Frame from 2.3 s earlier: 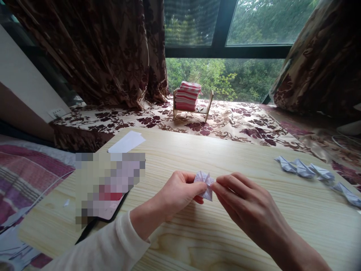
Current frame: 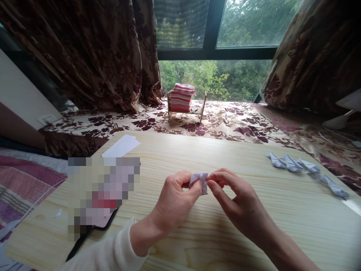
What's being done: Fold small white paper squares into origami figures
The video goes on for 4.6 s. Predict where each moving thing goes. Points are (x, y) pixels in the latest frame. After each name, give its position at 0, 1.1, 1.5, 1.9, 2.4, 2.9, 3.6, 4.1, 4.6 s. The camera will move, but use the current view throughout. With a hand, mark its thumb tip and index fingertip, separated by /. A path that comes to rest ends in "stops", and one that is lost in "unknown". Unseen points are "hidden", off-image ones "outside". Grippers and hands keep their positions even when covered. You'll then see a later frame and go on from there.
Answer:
white folded origami paper: (199, 183) (202, 189) (206, 191) (206, 193) (201, 187) (201, 182) (204, 196) (204, 194) (200, 187)
left hand: (203, 180)/(206, 190) (212, 187)/(210, 197) (214, 186)/(211, 201) (211, 187)/(212, 203) (205, 184)/(205, 193) (199, 176)/(204, 188) (212, 190)/(212, 204) (209, 189)/(211, 202) (203, 184)/(203, 195)
right hand: (211, 183)/(208, 187) (208, 182)/(205, 184) (210, 179)/(210, 191) (209, 180)/(210, 193) (206, 183)/(209, 196) (211, 178)/(214, 194) (207, 183)/(209, 196) stops

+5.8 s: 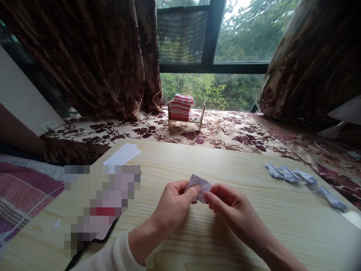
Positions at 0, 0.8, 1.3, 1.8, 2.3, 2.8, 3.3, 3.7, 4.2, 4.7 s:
white folded origami paper: (199, 188) (203, 191) (203, 187) (200, 189) (202, 191) (201, 199) (201, 203) (202, 208) (200, 206) (199, 205)
left hand: (204, 187)/(207, 195) (205, 193)/(200, 207) (206, 189)/(209, 198) (203, 188)/(207, 197) (207, 193)/(209, 199) (208, 199)/(212, 207) (208, 202)/(208, 212) (207, 208)/(204, 218) (203, 206)/(203, 215) (202, 205)/(204, 213)
right hand: (205, 192)/(205, 197) (211, 188)/(207, 185) (206, 193)/(204, 203) (202, 194)/(203, 206) (209, 194)/(209, 184) (211, 197)/(202, 188) (212, 198)/(206, 197) (211, 200)/(204, 202) (210, 203)/(205, 207) (212, 201)/(200, 201)

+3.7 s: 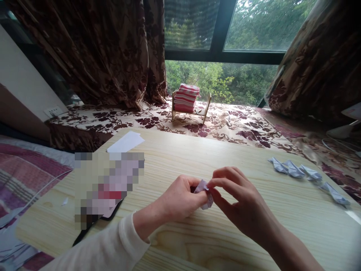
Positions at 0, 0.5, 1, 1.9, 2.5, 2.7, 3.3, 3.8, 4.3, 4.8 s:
white folded origami paper: (204, 194) (202, 193) (202, 192) (204, 192) (206, 188) (209, 192) (198, 178) (201, 182) (202, 182) (204, 185)
left hand: (209, 195)/(206, 204) (205, 193)/(205, 201) (205, 192)/(207, 199) (207, 187)/(205, 199) (210, 185)/(206, 201) (212, 187)/(208, 205) (203, 172)/(206, 180) (208, 177)/(209, 184) (209, 175)/(212, 182) (215, 183)/(215, 187)
right hand: (214, 188)/(207, 189) (213, 190)/(208, 193) (215, 189)/(203, 187) (217, 188)/(206, 186) (214, 182)/(213, 190) (212, 183)/(213, 194) (214, 187)/(207, 181) (214, 186)/(206, 185) (214, 183)/(212, 187) (213, 182)/(213, 188)

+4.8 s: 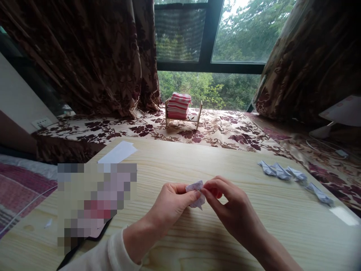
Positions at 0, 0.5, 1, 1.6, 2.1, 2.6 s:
white folded origami paper: (196, 194) (197, 195) (197, 196) (201, 202) (205, 200) (201, 205)
left hand: (206, 192)/(207, 195) (206, 193)/(208, 197) (207, 194)/(209, 201) (214, 199)/(213, 208) (212, 205)/(212, 212) (208, 196)/(205, 209)

